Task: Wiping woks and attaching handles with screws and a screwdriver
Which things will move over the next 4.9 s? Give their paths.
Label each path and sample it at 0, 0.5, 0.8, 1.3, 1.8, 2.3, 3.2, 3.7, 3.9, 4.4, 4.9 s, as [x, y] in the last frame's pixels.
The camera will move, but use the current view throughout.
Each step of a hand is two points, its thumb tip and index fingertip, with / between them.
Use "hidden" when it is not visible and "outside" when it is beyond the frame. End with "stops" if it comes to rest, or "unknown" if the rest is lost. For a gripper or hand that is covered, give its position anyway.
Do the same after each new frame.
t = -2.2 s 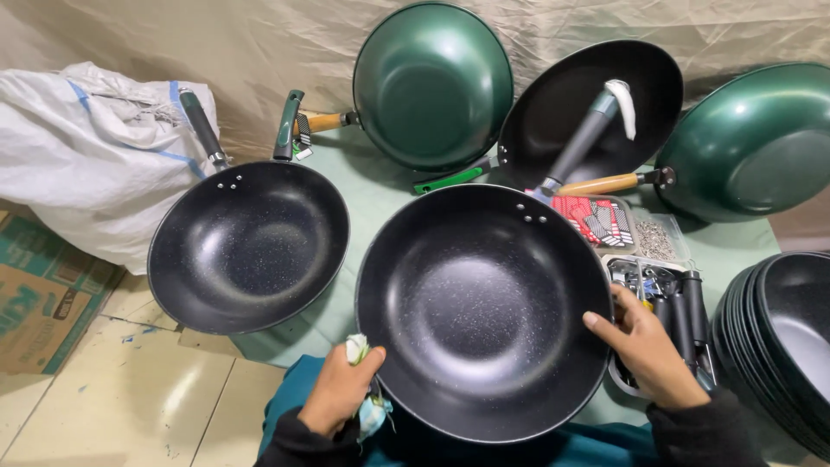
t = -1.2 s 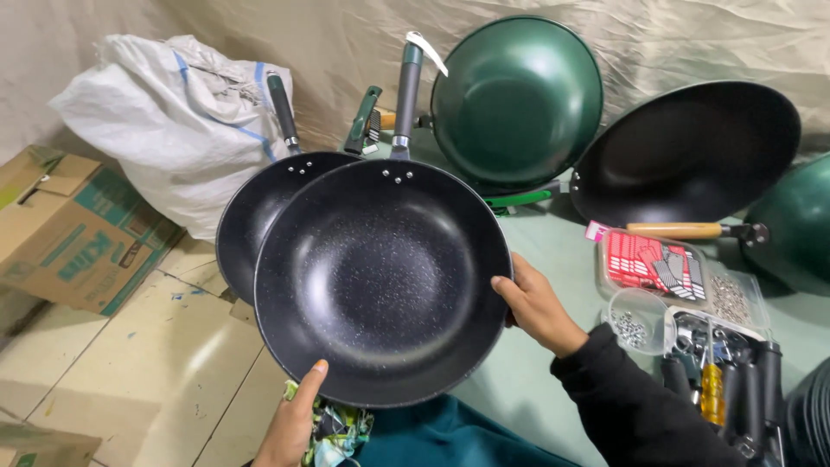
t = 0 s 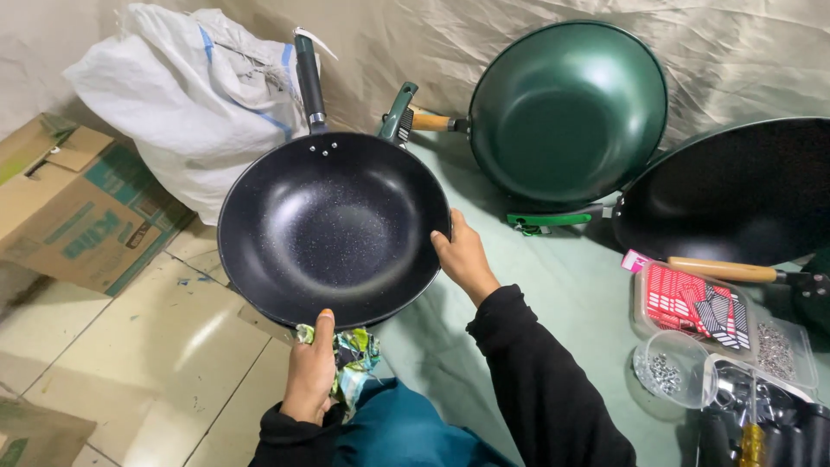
green patterned wiping cloth: [348, 363] [348, 362] [348, 366] [349, 371] [352, 371] [360, 374] [604, 429] outside outside stops
left hand: [326, 312]/[309, 356] [327, 311]/[325, 341] [331, 319]/[311, 357] [325, 323]/[356, 346] [326, 328]/[314, 366] [334, 330]/[322, 367] [604, 383]/[598, 377] outside/[668, 430] [755, 466]/[737, 429] outside outside
right hand: [437, 234]/[437, 219] [435, 235]/[437, 219] [436, 237]/[442, 225] [431, 243]/[439, 227] [432, 246]/[448, 218] [422, 269]/[452, 234] [621, 377]/[609, 377] outside/[684, 465] outside outside outside

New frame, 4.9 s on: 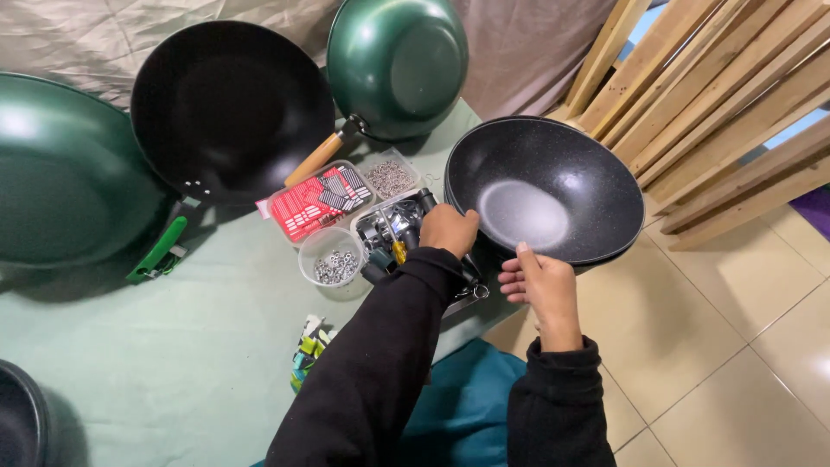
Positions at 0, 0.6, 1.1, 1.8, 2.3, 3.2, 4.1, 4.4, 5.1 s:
black speckled wok without handle: [546, 189] [543, 189] [543, 193] [543, 161] [486, 129] [199, 291] [187, 352] [188, 349] [173, 340]
left hand: [473, 213]/[459, 226] [475, 213]/[474, 234] [496, 206]/[483, 221] [482, 231]/[475, 253] [433, 253]/[439, 267] [275, 389]/[304, 397] [263, 400]/[294, 404] [252, 409]/[289, 404] [277, 376]/[294, 379]
right hand: [522, 247]/[505, 266] [521, 239]/[496, 253] [550, 226]/[505, 251] [529, 244]/[516, 260] [485, 253]/[475, 267] [313, 330]/[323, 345] [282, 311]/[297, 321] [285, 316]/[301, 320] [313, 251]/[306, 251]

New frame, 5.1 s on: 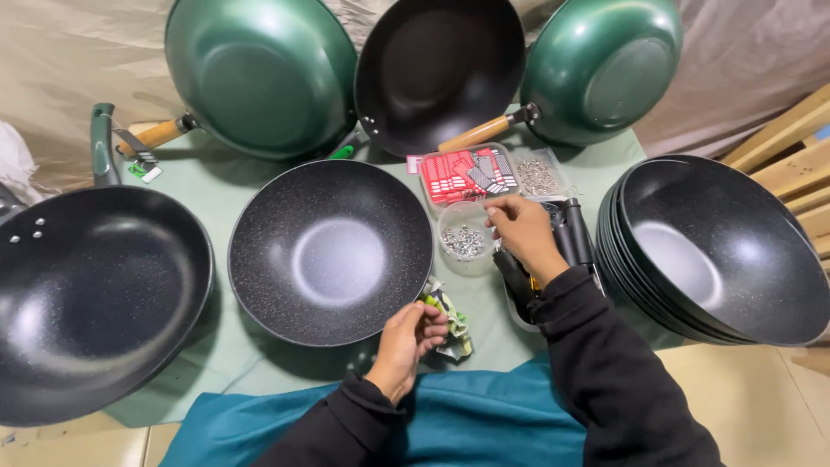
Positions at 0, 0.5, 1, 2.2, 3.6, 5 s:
shiny metal handle bracket: hidden hidden [528, 205] [526, 202] [373, 226] [352, 248]
left hand: [422, 305]/[437, 314] [487, 215]/[494, 220] [516, 204]/[518, 205] [514, 214]/[519, 204] [362, 235]/[387, 241] [361, 252]/[353, 228]
right hand: [492, 210]/[484, 208] [538, 194]/[530, 188] [545, 202]/[538, 198] [539, 191]/[535, 189] [391, 230]/[384, 211] [356, 257]/[355, 258]

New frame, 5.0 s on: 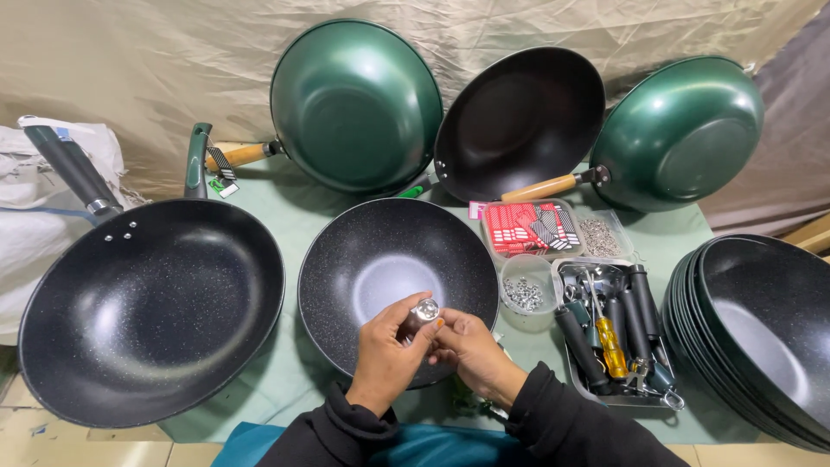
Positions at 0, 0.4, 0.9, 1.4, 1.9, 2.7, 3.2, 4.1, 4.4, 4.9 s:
shiny metal handle bracket: [423, 315] [428, 320] [434, 302] [427, 304] [443, 288] [432, 290] [429, 301] [438, 305] [387, 293] [336, 280]
left hand: [436, 323]/[430, 295] [438, 331]/[440, 296] [433, 326]/[429, 287] [430, 315]/[423, 290] [425, 310]/[428, 297] [417, 302]/[431, 305] [396, 294]/[424, 309] [436, 321]/[436, 312] [377, 303]/[383, 309] [337, 295]/[338, 296]
right hand: [425, 324]/[421, 324] [430, 319]/[429, 303] [449, 307]/[460, 286] [439, 313]/[436, 297] [458, 294]/[466, 290] [470, 294]/[458, 267] [446, 304]/[441, 297] [429, 315]/[432, 309] [455, 345]/[456, 316] [444, 391]/[458, 370]

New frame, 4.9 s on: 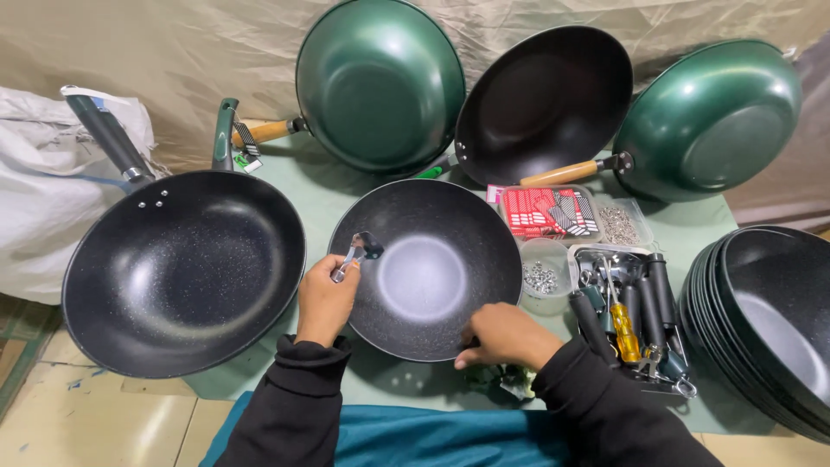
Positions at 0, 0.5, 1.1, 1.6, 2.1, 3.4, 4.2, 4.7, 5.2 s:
black speckled wok without handle: [424, 270] [442, 274] [445, 271] [445, 270] [444, 273] stops
shiny metal handle bracket: [354, 254] [342, 256] [336, 253] [342, 251] [338, 270] [321, 268] [326, 258] stops
left hand: [355, 268]/[356, 270] [344, 256]/[339, 266] [347, 249]/[331, 237] [353, 250]/[356, 244] [345, 274]/[336, 262] [337, 266]/[320, 258] [341, 258]/[335, 257] [341, 258]/[323, 250] [343, 259]/[340, 261]
right hand: [455, 367]/[470, 348] [414, 376]/[447, 365] [437, 375]/[437, 360] [406, 365]/[418, 350] [430, 380]/[433, 353] [435, 377]/[428, 352] [426, 380]/[421, 350] [439, 378]/[426, 359] [449, 385]/[408, 348]

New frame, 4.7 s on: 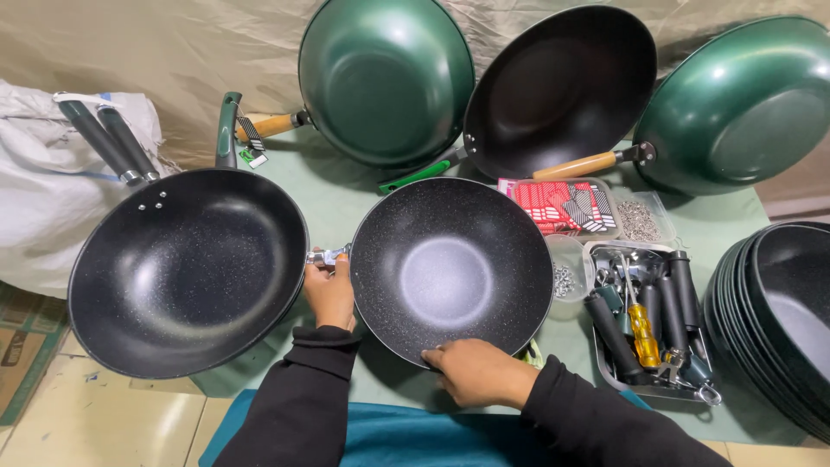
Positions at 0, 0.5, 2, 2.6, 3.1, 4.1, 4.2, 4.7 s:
left hand: [342, 256]/[323, 247] [344, 256]/[341, 258] [341, 259]/[349, 256] [353, 261]/[354, 260] [347, 263]/[344, 263] stops
right hand: [441, 381]/[427, 360] [450, 387]/[410, 349] [434, 373]/[404, 339] [423, 371]/[409, 344] [574, 228]/[570, 221] [553, 258]/[553, 258] [559, 254]/[555, 256] [557, 261]/[554, 265]

